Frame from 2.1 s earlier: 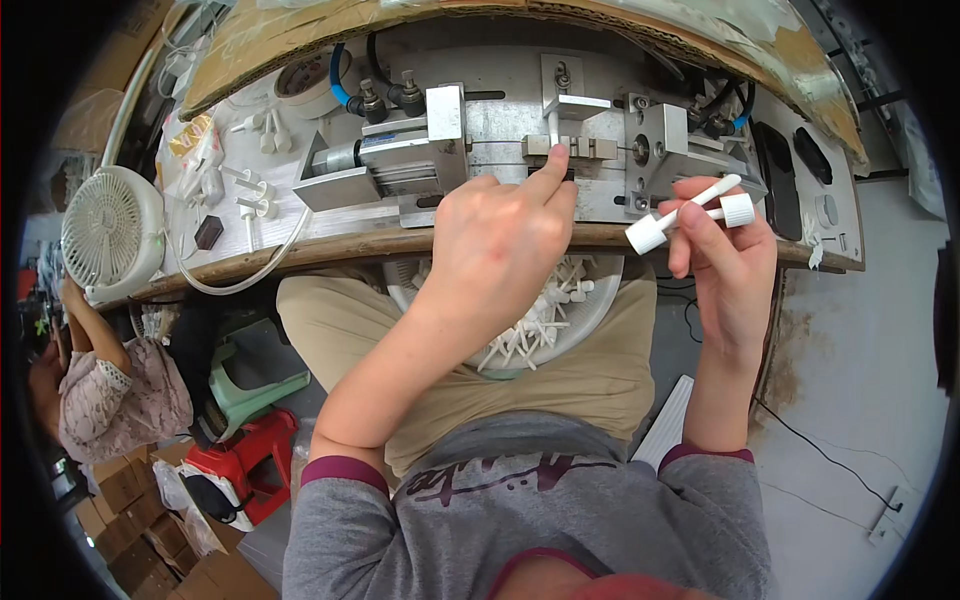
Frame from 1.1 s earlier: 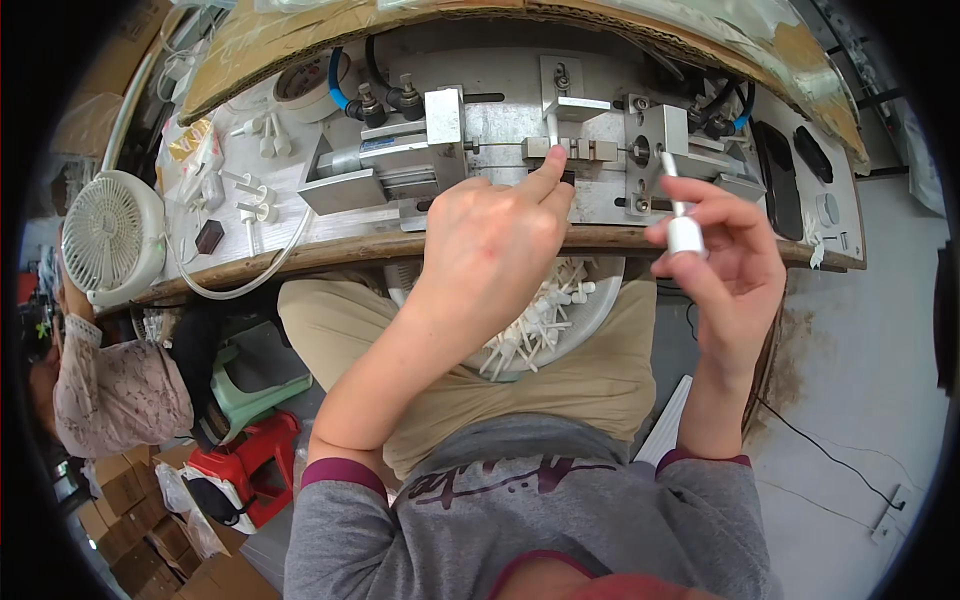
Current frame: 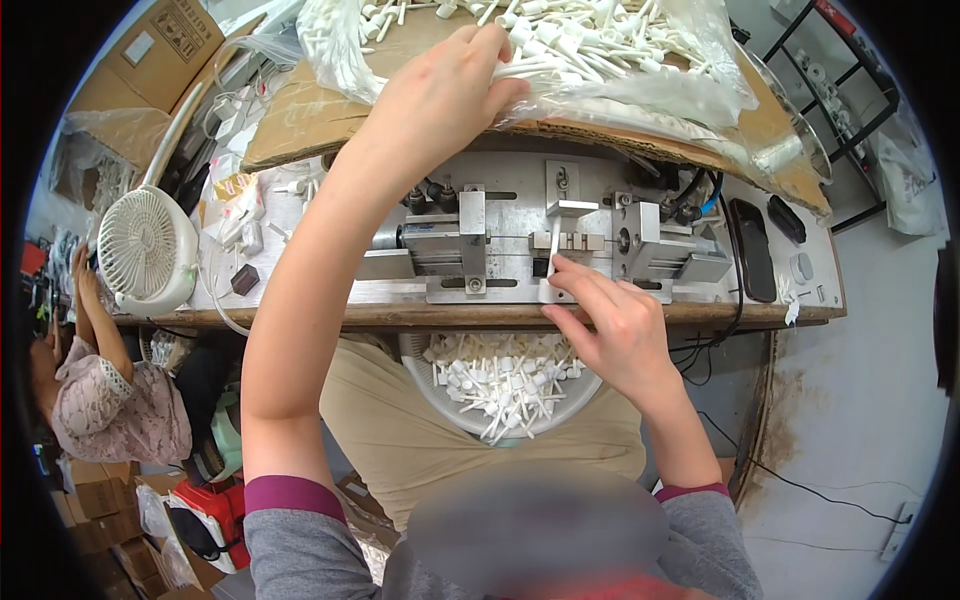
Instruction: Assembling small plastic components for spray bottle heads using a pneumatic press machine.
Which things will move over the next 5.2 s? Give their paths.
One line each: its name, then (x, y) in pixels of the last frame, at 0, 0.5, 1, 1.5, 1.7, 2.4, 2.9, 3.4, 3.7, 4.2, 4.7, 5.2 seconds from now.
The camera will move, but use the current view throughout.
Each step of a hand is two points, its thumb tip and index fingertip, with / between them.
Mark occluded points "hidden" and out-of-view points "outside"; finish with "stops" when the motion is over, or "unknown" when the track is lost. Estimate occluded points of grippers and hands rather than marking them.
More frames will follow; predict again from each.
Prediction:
bunch of white plastic stems: (518, 67) (533, 86) (573, 334) (472, 273) (482, 289) hidden hidden hidden hidden hidden hidden hidden
white plastic stem with cap: hidden hidden hidden (484, 254) (494, 271) (555, 273) (551, 260) hidden hidden hidden hidden hidden
white plastic stem with cap: hidden hidden hidden (460, 288) (467, 309) (492, 298) (485, 300) (556, 232) (559, 228) (556, 228) hidden hidden
bunch of white plastic stems: hidden hidden hidden hidden hidden hidden hidden (549, 36) (538, 46) (677, 17) (594, 315) (654, 321)
white plastic stem with cap: hidden hidden hidden hidden hidden hidden hidden hidden hidden hidden (564, 303) (552, 239)
left hand: (515, 77)/(500, 55) (478, 122)/(492, 87) (495, 326)/(528, 300) (482, 291)/(511, 285) (509, 317)/(513, 285) (506, 330)/(499, 260) (495, 353)/(487, 300) (548, 308)/(553, 281) (554, 302)/(556, 276) (566, 306)/(562, 259) (567, 335)/(566, 292) (552, 310)/(558, 282)
right hand: (555, 309)/(562, 285) (593, 301)/(592, 263) (604, 388)/(599, 337) (567, 305)/(559, 280) (564, 308)/(556, 276) (559, 315)/(561, 288) (562, 269)/(571, 247) (570, 46)/(574, 31) (559, 56)/(553, 32) (618, 45)/(623, 18) (566, 317)/(566, 272) (625, 294)/(640, 281)

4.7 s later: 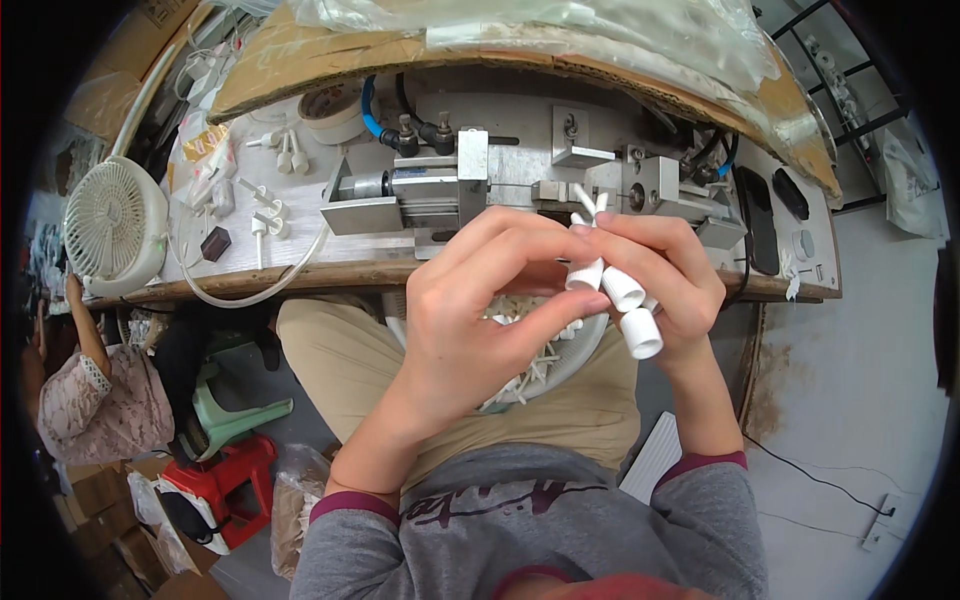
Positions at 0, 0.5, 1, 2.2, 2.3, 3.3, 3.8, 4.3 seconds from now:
bunch of white plastic stems: (615, 277) (674, 287) (641, 285) (660, 346) (666, 336) (624, 320) hidden hidden
white plastic stem with cap: (586, 262) (562, 191) (562, 211) hidden hidden hidden hidden hidden
white plastic stem with cap: hidden hidden hidden (594, 241) (580, 228) (562, 214) hidden hidden
white plastic stem with cap: hidden hidden hidden hidden hidden hidden (575, 234) (563, 184)
white plastic stem with cap: hidden hidden hidden hidden hidden hidden (680, 345) (702, 341)
left hand: (583, 298)/(586, 249) (557, 269)/(566, 239) (609, 330)/(615, 270) (589, 301)/(604, 254) (582, 290)/(595, 244) (631, 365)/(627, 286) (559, 286)/(585, 250) (555, 267)/(560, 237)
right hand: (579, 278)/(585, 227) (641, 256)/(662, 243) (620, 285)/(631, 251) (617, 311)/(635, 292) (626, 303)/(644, 288) (593, 310)/(608, 257) (654, 278)/(660, 251) (665, 407)/(706, 244)

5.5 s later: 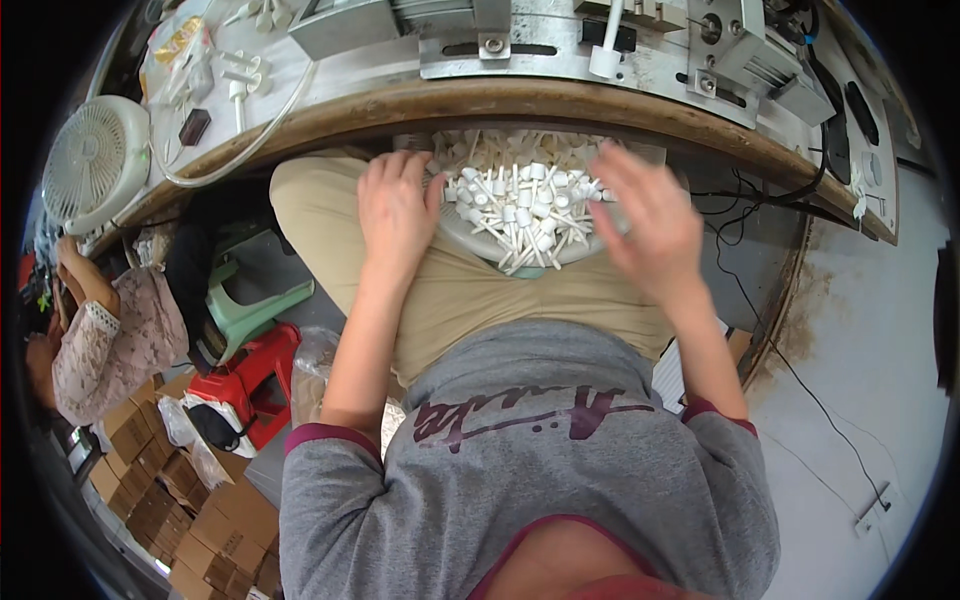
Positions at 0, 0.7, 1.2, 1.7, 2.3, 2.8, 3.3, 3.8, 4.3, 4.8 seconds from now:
round plastic basket of parts: (525, 202) (530, 183) (530, 188) (542, 188) (568, 190) (604, 182) stops
white plastic stem with cap: hidden hidden hidden hidden hidden hidden hidden outside (611, 11) (633, 11)
left hand: (446, 175)/(435, 156) (421, 135)/(416, 117) (429, 165)/(413, 162) (482, 204)/(479, 162) (522, 201)/(556, 168) unknown
right hand: (602, 204)/(594, 164) (532, 178)/(524, 120) (559, 223)/(551, 156) (792, 39)/(812, 21) (812, 117)/(850, 130) (810, 121)/(853, 134) (857, 174)/(881, 172) unknown

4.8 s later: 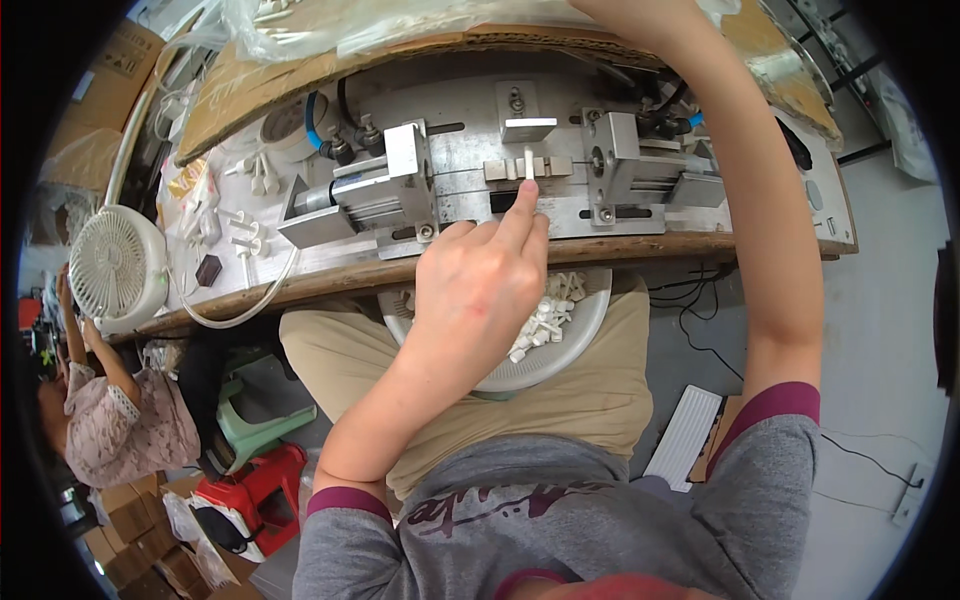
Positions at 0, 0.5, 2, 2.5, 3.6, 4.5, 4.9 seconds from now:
white plastic stem with cap: (530, 168) (511, 156) hidden hidden hidden hidden hidden
bunch of white plastic stems: (595, 21) (678, 120) (628, 265) hidden hidden hidden hidden
white plastic stem with cap: hidden hidden (606, 272) (511, 214) hidden hidden hidden
white plastic stem with cap: hidden hidden (657, 258) (641, 230) (511, 176) hidden hidden
left hand: (523, 256)/(531, 223) (514, 243)/(520, 213) (516, 247)/(521, 211) (519, 270)/(518, 224) (516, 374)/(516, 346) (550, 402)/(551, 348) (555, 401)/(564, 349)
right hand: outside (628, 88)/(622, 58) (603, 243)/(613, 226) (569, 272)/(629, 193) (540, 244)/(535, 227) outside outside

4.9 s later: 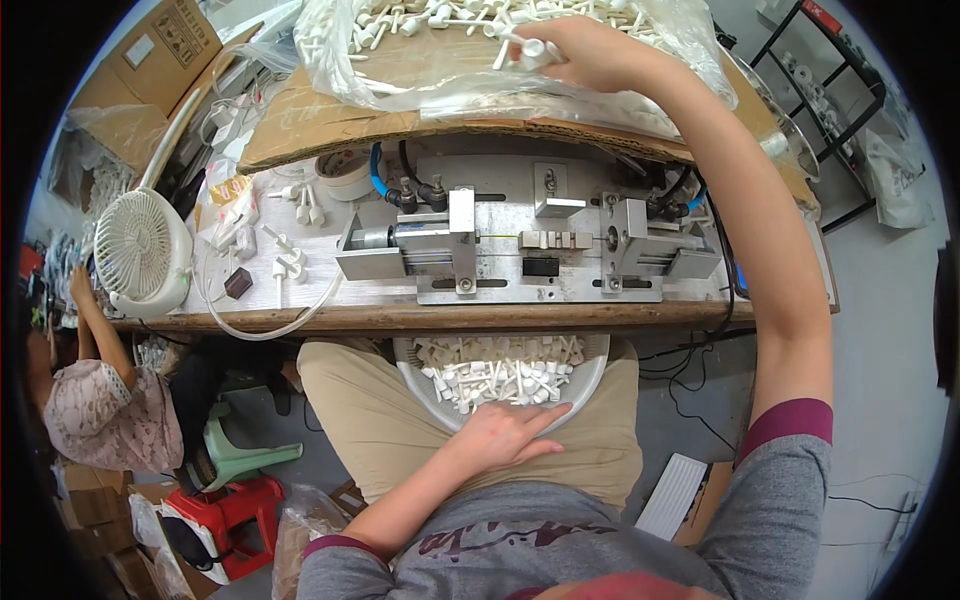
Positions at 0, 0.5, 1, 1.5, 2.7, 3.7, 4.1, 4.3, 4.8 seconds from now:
bunch of white plastic stems: (534, 51) (548, 9) (640, 160) (669, 276) (636, 311) (597, 351) hidden hidden hidden
white plastic stem with cap: hidden hidden (564, 205) (543, 276) hidden hidden hidden hidden hidden
white plastic stem with cap: hidden hidden hidden (656, 249) (552, 267) hidden hidden hidden hidden
white plastic stem with cap: hidden hidden hidden (675, 296) (640, 323) (597, 360) (545, 246) (545, 232) (544, 231)
white plastic stem with cap: hidden hidden hidden (694, 261) (640, 285) (668, 300) (680, 307) (665, 311) (643, 297)
left hand: (556, 451)/(567, 405) (542, 453)/(554, 401) (536, 310)/(493, 214) (546, 326)/(545, 286) (542, 317)/(558, 282) (594, 382)/(600, 327) (550, 313)/(552, 282) stops
right hand: (543, 69)/(523, 51) (554, 13)/outside (632, 163)/(609, 119) (661, 282)/(655, 244) (622, 318)/(621, 289) (596, 331)/(604, 305) (621, 331)/(662, 287) (616, 343)/(673, 300) (606, 347)/(630, 306)

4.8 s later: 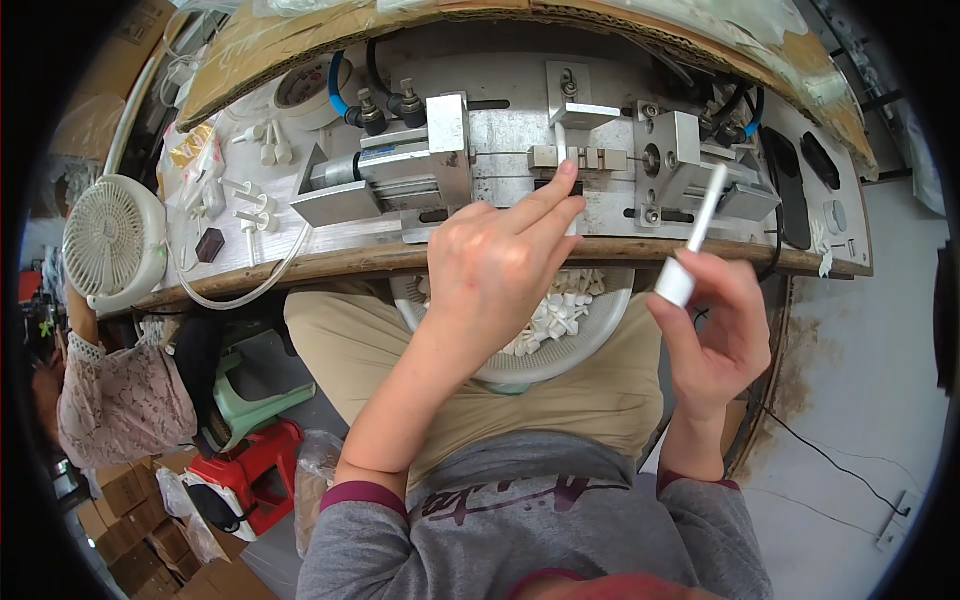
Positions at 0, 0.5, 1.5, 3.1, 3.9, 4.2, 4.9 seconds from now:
white plastic stem with cap: (691, 243) (562, 172) hidden hidden hidden hidden hidden
bunch of white plastic stems: hidden hidden outside (696, 261) (687, 274) (689, 274) (635, 265)
white plastic stem with cap: hidden hidden hidden (556, 180) (560, 153) (562, 160) hidden
left hand: (569, 240)/(571, 204) (542, 384)/(546, 349) (551, 389)/(570, 312) (558, 253)/(567, 219) (565, 238)/(572, 203) (583, 264)/(584, 220) (599, 321)/(634, 285)
right hand: (641, 301)/(675, 253) (578, 240)/(570, 208) outside (700, 220)/(673, 248) (692, 237)/(664, 262) (704, 236)/(672, 255) (658, 221)/(607, 238)

